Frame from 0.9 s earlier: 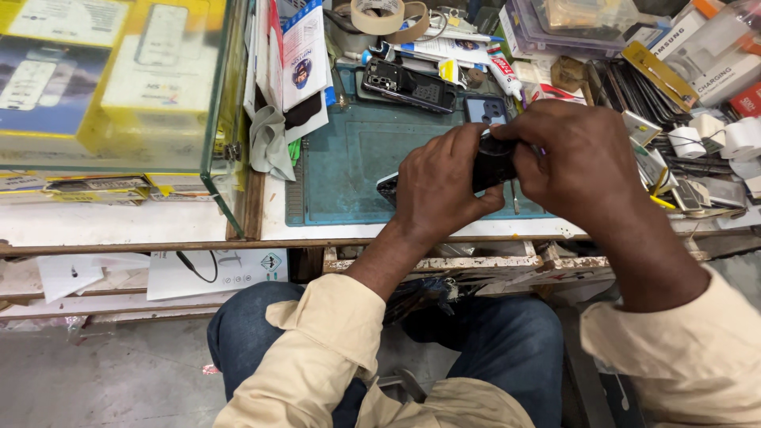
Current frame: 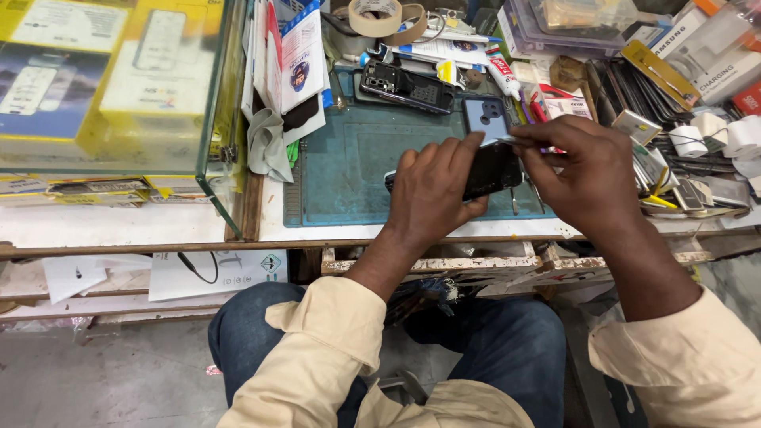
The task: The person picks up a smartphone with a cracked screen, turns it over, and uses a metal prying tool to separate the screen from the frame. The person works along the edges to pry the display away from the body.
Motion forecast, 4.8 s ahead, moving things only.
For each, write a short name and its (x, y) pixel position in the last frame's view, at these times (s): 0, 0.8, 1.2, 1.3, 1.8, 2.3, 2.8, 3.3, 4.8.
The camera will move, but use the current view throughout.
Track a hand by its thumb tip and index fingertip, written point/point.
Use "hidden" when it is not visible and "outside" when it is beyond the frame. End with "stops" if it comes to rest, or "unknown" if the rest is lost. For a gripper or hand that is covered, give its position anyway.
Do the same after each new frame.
light blue smartphone: (461, 174) (467, 185) (430, 134) (400, 134) (378, 148) (385, 152) (391, 158) (403, 162) (417, 174)
small metal prying tool: (505, 140) (508, 161) (552, 84) (548, 110) hidden hidden hidden hidden hidden
left hand: (482, 199)/(479, 133) (487, 213)/(491, 148) (455, 156)/(420, 105) (428, 130)/(400, 104) (347, 116)/(380, 104) (348, 127)/(384, 103) (343, 134)/(398, 105) (350, 135)/(395, 121) (378, 136)/(377, 135)
right hand: (523, 149)/(516, 131) (534, 162)/(518, 150) (551, 111)/(558, 87) (549, 125)/(557, 105) (493, 170)/(499, 151) (408, 203)/(416, 174) (448, 189)/(435, 176) (495, 179)/(462, 177) (423, 221)/(448, 182)

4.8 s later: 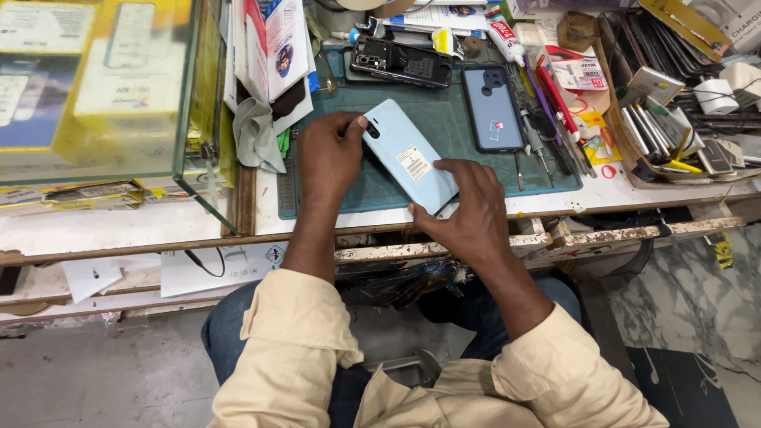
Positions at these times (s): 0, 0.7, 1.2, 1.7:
light blue smartphone: (408, 157) (408, 157) (408, 156) (421, 168)
left hand: (364, 119)/(363, 118) (361, 128)/(360, 121) (361, 127)/(366, 123) (391, 163)/(392, 133)
right hand: (417, 206)/(440, 163) (415, 204)/(439, 161) (416, 206)/(437, 164) (438, 220)/(459, 177)

